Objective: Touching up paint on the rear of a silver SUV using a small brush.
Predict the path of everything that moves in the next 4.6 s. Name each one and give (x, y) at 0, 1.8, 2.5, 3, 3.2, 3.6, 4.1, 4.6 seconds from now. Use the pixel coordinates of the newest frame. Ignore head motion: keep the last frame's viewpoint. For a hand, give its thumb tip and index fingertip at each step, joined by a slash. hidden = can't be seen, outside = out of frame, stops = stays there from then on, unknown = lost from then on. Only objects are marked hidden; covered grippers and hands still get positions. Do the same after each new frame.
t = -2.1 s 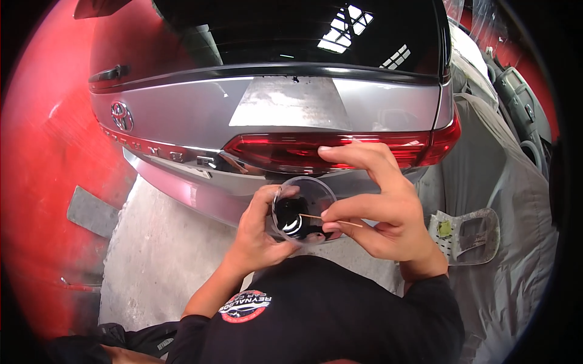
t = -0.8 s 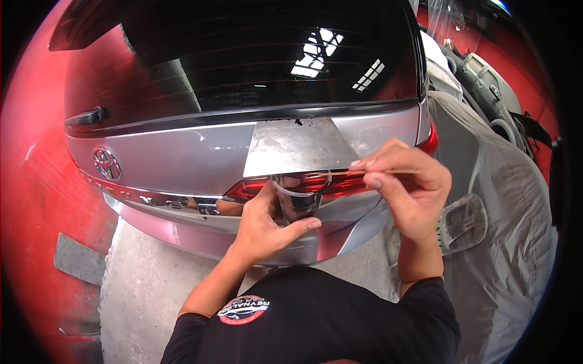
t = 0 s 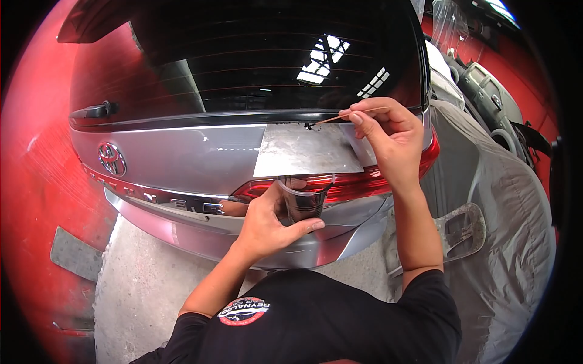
thin wooden touch-up stick: (346, 115) (326, 131) (328, 134) (335, 140) (337, 141) (330, 140) (323, 140) (329, 141)
right hand: (352, 118)/(351, 109) (339, 139)/(335, 133) (344, 144)/(338, 139) (347, 153)/(346, 145) (352, 155)/(349, 148) (343, 153)/(340, 146) (338, 157)/(332, 148) (343, 158)/(337, 147)

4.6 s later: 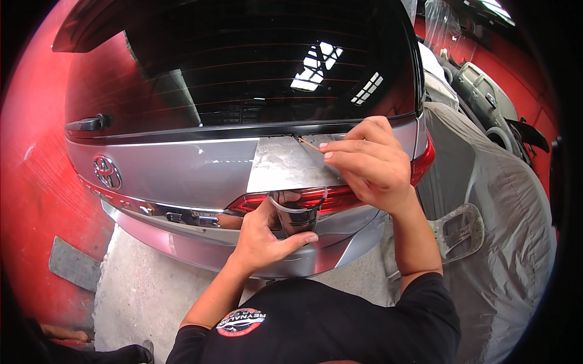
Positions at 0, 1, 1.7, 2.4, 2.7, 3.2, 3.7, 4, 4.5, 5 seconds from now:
right hand: (337, 169)/(330, 158) (333, 163)/(329, 155) (333, 164)/(329, 156) (343, 161)/(339, 156) (345, 159)/(338, 155) (329, 162)/(327, 153) (328, 163)/(324, 154) (327, 164)/(324, 154) (331, 164)/(327, 156) (337, 163)/(334, 155)

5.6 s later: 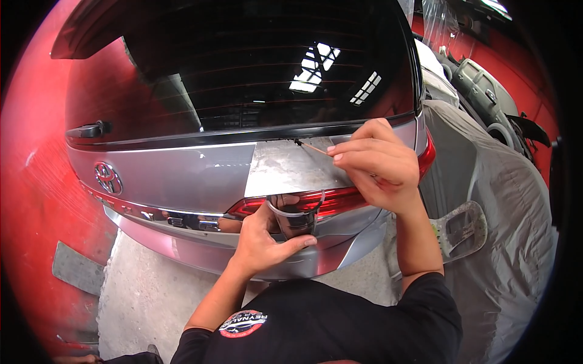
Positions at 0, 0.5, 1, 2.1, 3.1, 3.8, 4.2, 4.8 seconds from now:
thin wooden touch-up stick: (329, 155) (316, 154) (317, 154) (331, 158) (331, 162) (332, 158) (332, 161) (324, 146)
right hand: (341, 165)/(337, 159) (332, 165)/(326, 158) (332, 167)/(326, 159) (344, 168)/(339, 161) (347, 180)/(338, 168) (350, 170)/(339, 165) (341, 174)/(335, 166) (338, 160)/(329, 160)

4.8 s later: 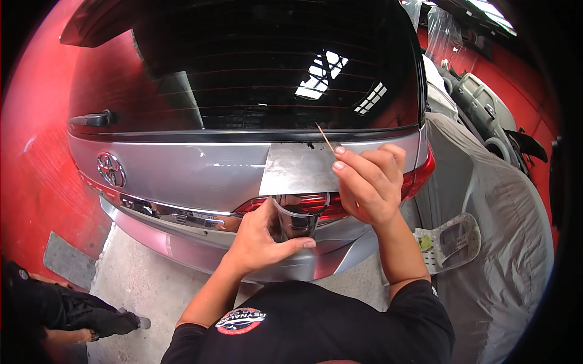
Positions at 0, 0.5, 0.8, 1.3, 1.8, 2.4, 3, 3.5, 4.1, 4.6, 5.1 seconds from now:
clear plastic cup of black paint: (299, 216) (299, 215) (300, 217) (300, 217) (300, 217) (297, 217) (311, 207) (277, 255) (260, 308) (293, 316) (263, 287)
thin wooden touch-up stick: (333, 152) (326, 160) (324, 153) (323, 152) (327, 153) (347, 155) (389, 190) (317, 265) (287, 334) (351, 339) (358, 242)
left hand: (312, 245)/(296, 201) (312, 246)/(295, 203) (312, 247)/(296, 203) (313, 247)/(296, 203) (312, 246)/(296, 203) (320, 244)/(294, 221) (319, 245)/(301, 201) (281, 284)/(271, 244) (272, 328)/(252, 298) (302, 337)/(291, 305) (278, 310)/(264, 276)
right hand: (346, 166)/(339, 165) (345, 170)/(337, 167) (341, 166)/(332, 159) (339, 165)/(330, 157) (342, 166)/(333, 158) (364, 167)/(359, 161) (402, 192)/(397, 180) (341, 274)/(333, 259) (302, 339)/(295, 341) (352, 349)/(350, 347) (339, 268)/(345, 269)

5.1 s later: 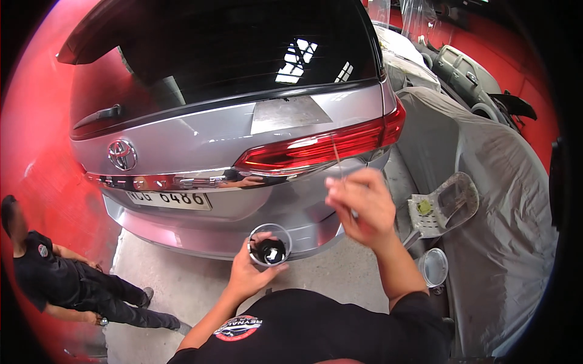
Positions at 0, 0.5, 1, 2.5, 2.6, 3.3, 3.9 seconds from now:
clear plastic cup of black paint: (269, 247) (247, 250) (252, 245) (240, 236) (240, 236) (248, 228) (258, 240)
thin wooden touch-up stick: (340, 169) (309, 103) (304, 107) (275, 118) (274, 118) (277, 219) (316, 240)
left hand: (285, 268)/(268, 236) (268, 265)/(244, 239) (275, 259)/(249, 234) (261, 251)/(240, 227) (260, 251)/(240, 227) (272, 244)/(249, 217) (283, 251)/(255, 228)
right hand: (330, 200)/(332, 191) (309, 132)/(308, 119) (310, 132)/(305, 123) (283, 140)/(278, 131) (281, 141)/(277, 132) (294, 228)/(283, 223) (317, 252)/(317, 243)

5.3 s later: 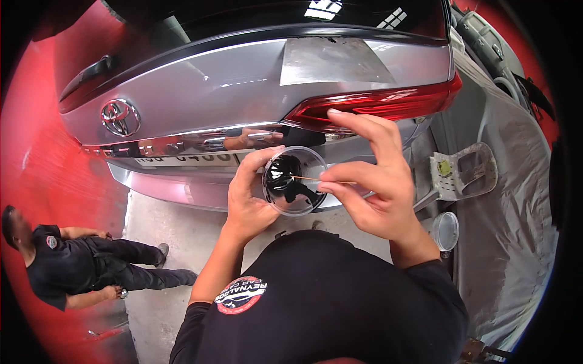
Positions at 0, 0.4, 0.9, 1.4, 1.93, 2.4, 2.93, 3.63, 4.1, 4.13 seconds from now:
clear plastic cup of black paint: (294, 181) (305, 177) (319, 150) (331, 123) (333, 119) (332, 120) stops
thin wooden touch-up stick: (323, 180) (313, 171) (338, 146) (386, 105) (404, 63) (368, 35) (376, 40) (377, 46) hidden hidden
left hand: (300, 195)/(278, 150) (299, 181)/(282, 141) (317, 180)/(300, 137) (344, 159)/(322, 119) (348, 146)/(324, 115) (347, 149)/(325, 114) (345, 150)/(324, 118) (345, 151)/(322, 118) stops
right hand: (327, 190)/(329, 173) (320, 180)/(319, 166) (342, 155)/(345, 141) (387, 110)/(391, 103) (417, 50)/(415, 51) (381, 28)/(379, 30) (394, 42)/(392, 36) (392, 55)/(391, 45) unknown

